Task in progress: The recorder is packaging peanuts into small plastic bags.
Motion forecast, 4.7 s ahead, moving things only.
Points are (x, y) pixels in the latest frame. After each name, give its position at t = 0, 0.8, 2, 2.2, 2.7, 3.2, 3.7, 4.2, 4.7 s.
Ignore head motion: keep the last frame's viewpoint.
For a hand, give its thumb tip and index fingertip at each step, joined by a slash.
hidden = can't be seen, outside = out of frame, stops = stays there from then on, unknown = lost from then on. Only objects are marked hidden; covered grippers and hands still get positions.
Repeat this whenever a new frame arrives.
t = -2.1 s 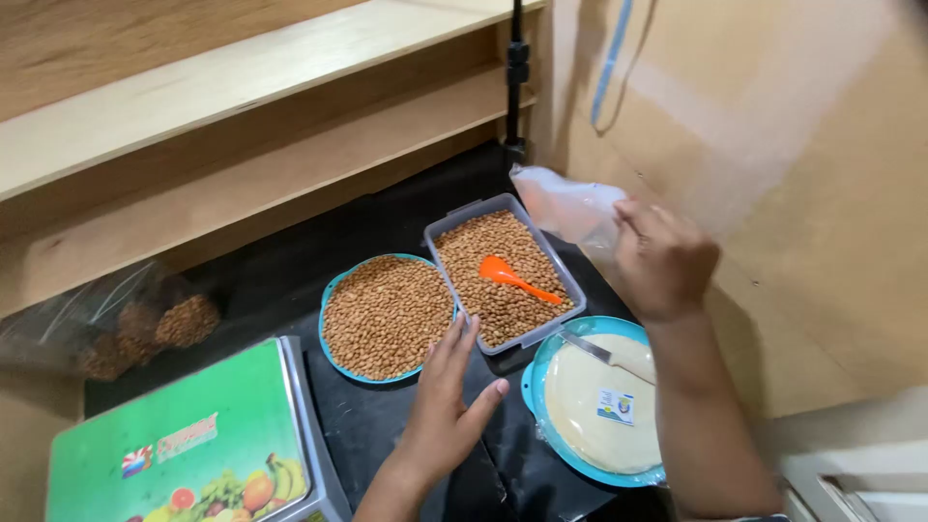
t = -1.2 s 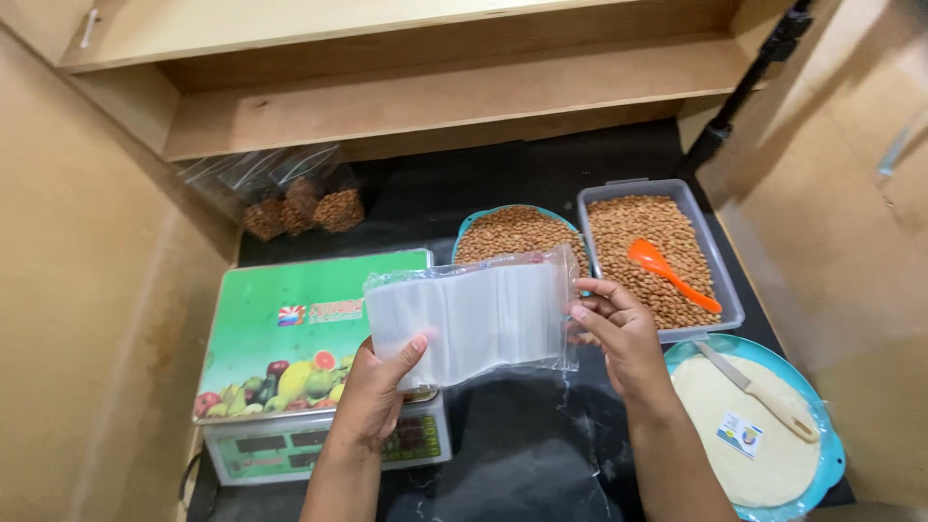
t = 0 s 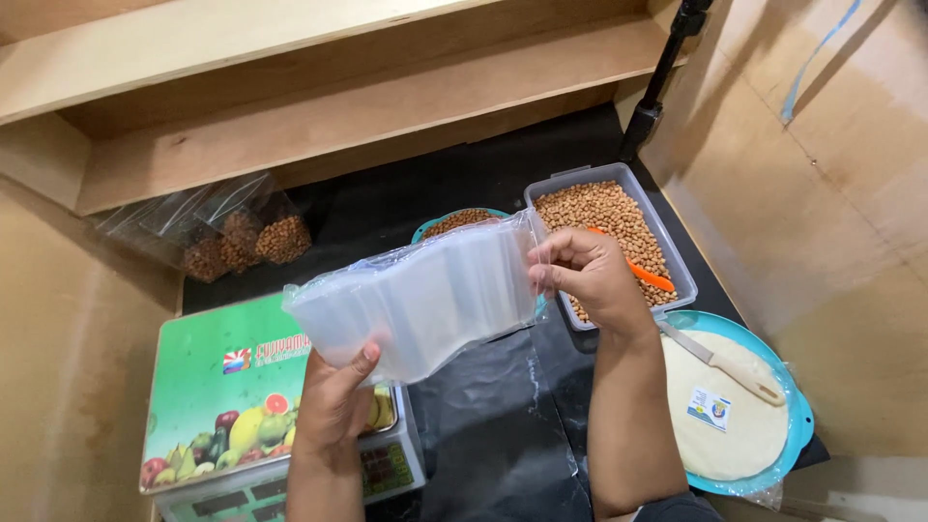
pack of clear plastic bags: (420, 302) (422, 265) (408, 264) (421, 263) (437, 261) (430, 256) stops
left hand: (376, 346)/(361, 300) (383, 308)/(370, 277) (355, 299)/(354, 274) (370, 302)/(363, 270) (390, 302)/(385, 274) stops
right hand: (535, 272)/(535, 261) (536, 244)/(529, 233) (517, 249)/(509, 228) (529, 242)/(523, 230) (537, 247)/(542, 232) (530, 237)/(531, 210) (527, 237)/(529, 208) stops

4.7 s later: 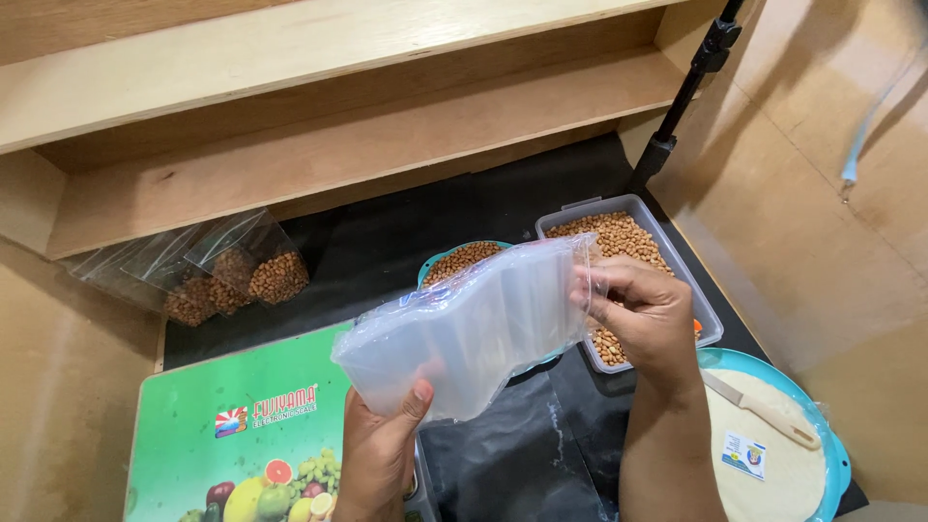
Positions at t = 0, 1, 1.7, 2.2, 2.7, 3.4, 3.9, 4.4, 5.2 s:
left hand: (425, 381)/(413, 345) (428, 381)/(423, 347) (428, 381)/(423, 348) (413, 380)/(398, 340) (413, 378)/(396, 336) (420, 380)/(416, 348) (422, 376)/(411, 336) (428, 377)/(418, 338) (422, 380)/(418, 343)
right hand: (574, 301)/(578, 275) (576, 302)/(587, 284) (574, 302)/(586, 286) (580, 306)/(587, 299) (581, 311)/(581, 293) (575, 306)/(575, 286) (592, 286)/(594, 286) (588, 283)/(591, 273) (574, 309)/(586, 291)

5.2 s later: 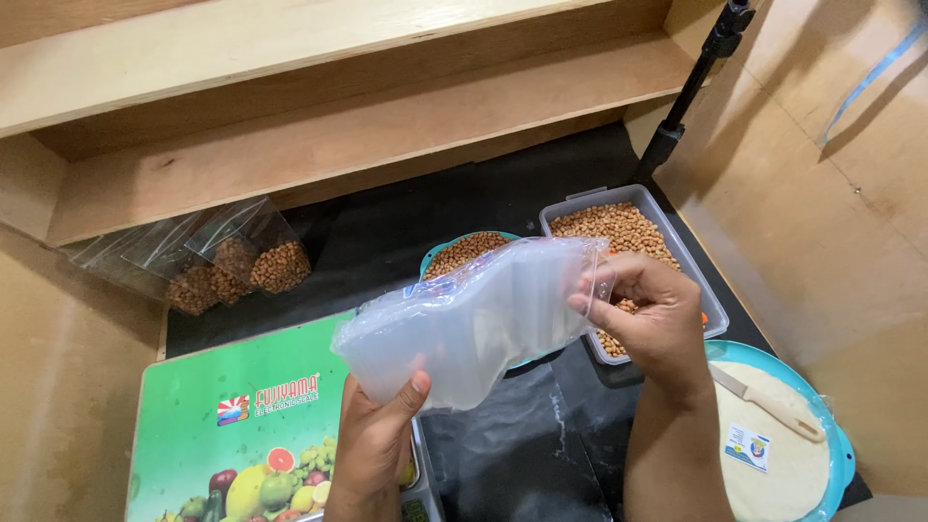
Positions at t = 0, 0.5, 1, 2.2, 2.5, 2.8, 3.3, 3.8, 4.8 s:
left hand: (421, 372)/(417, 335) (432, 376)/(431, 342) (433, 375)/(430, 345) (437, 373)/(435, 343) (436, 372)/(433, 337) (440, 374)/(438, 342) (438, 373)/(435, 338) (438, 372)/(430, 340) (442, 372)/(438, 339)
right hand: (575, 302)/(588, 284) (561, 302)/(568, 269) (564, 290)/(570, 264) (569, 291)/(583, 274) (564, 301)/(589, 274) (568, 301)/(594, 272) (568, 298)/(592, 273) (566, 292)/(583, 280) (572, 290)/(583, 279)

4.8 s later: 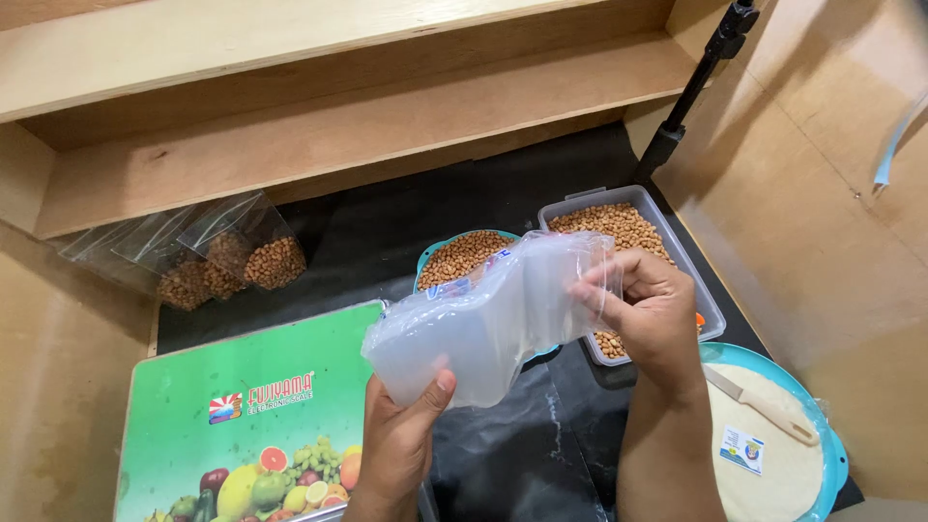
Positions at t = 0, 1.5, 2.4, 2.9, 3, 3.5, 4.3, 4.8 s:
right hand: (579, 292)/(590, 281) (567, 294)/(571, 271) (567, 289)/(579, 266) (569, 283)/(579, 258) (569, 283)/(579, 257) (573, 283)/(580, 258) (563, 307)/(562, 293) (573, 293)/(568, 296)

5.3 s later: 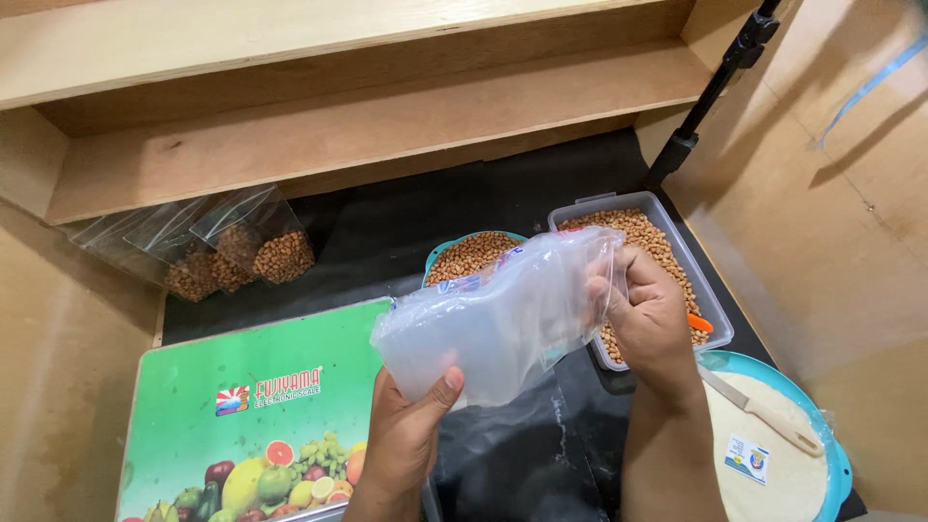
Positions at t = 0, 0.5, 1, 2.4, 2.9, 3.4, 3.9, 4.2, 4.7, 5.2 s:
pack of clear plastic bags: (497, 315) (496, 317) (496, 315) (486, 305) (414, 288) (462, 306) (481, 311) (482, 309) (470, 309) (465, 321)
single clear plastic bag: hidden hidden hidden (643, 271) (738, 201) (674, 207) (575, 304) (564, 310) (493, 376) (481, 393)
left hand: (455, 370)/(455, 334) (446, 363)/(431, 319) (447, 364)/(443, 328) (437, 357)/(416, 314) (382, 352)/(364, 319) (429, 351)/(399, 312) (425, 353)/(418, 321) (446, 368)/(421, 313) (420, 375)/(396, 311) (381, 377)/(383, 322)
right hand: (598, 283)/(594, 282) (611, 281)/(604, 278) (582, 299)/(588, 290) (649, 250)/(650, 242) (816, 254)/(810, 252) (725, 250)/(743, 241) (597, 286)/(604, 269) (579, 292)/(586, 268) (616, 262)/(623, 206) (585, 327)/(553, 277)

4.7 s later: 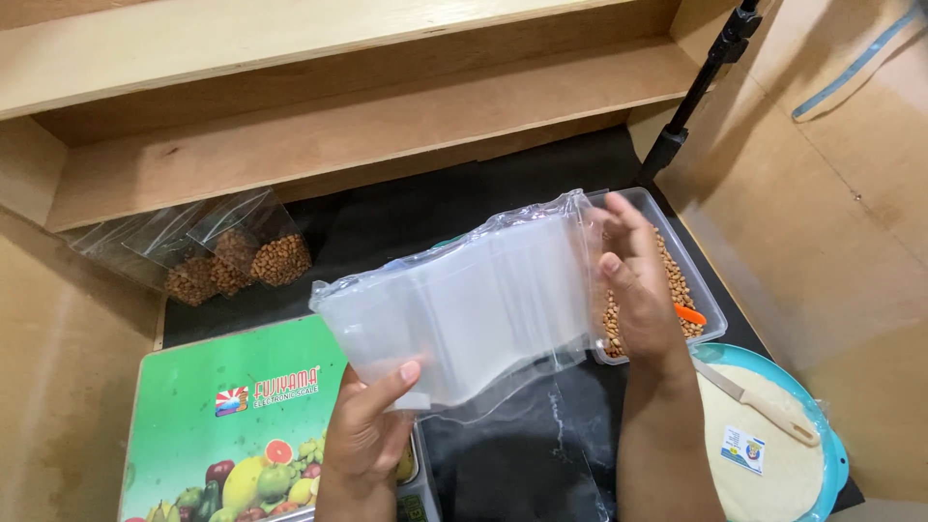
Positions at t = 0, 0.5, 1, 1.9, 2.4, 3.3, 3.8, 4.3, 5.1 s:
pack of clear plastic bags: (461, 304) (458, 317) (470, 328) (643, 232) (853, 288) (846, 272) (825, 259) (814, 270) (780, 252)
single clear plastic bag: (486, 370) (475, 386) (446, 365) (384, 319) (616, 266) (786, 425) (774, 420) (768, 420) (763, 427)
left hand: (412, 370)/(390, 308) (376, 373)/(378, 320) (368, 372)/(393, 329) (368, 402)/(383, 359) (594, 349)/(604, 310) (834, 335)/(819, 293) (821, 315)/(805, 278) (813, 310)/(807, 279) (760, 333)/(766, 310)
right hand: (603, 254)/(611, 199) (576, 319)/(546, 271) (567, 326)/(539, 270) (699, 298)/(730, 240) (912, 374)/(900, 316) (841, 336)/(900, 299) (836, 323)/(881, 280) (832, 326)/(871, 292) (808, 295)/(852, 256)

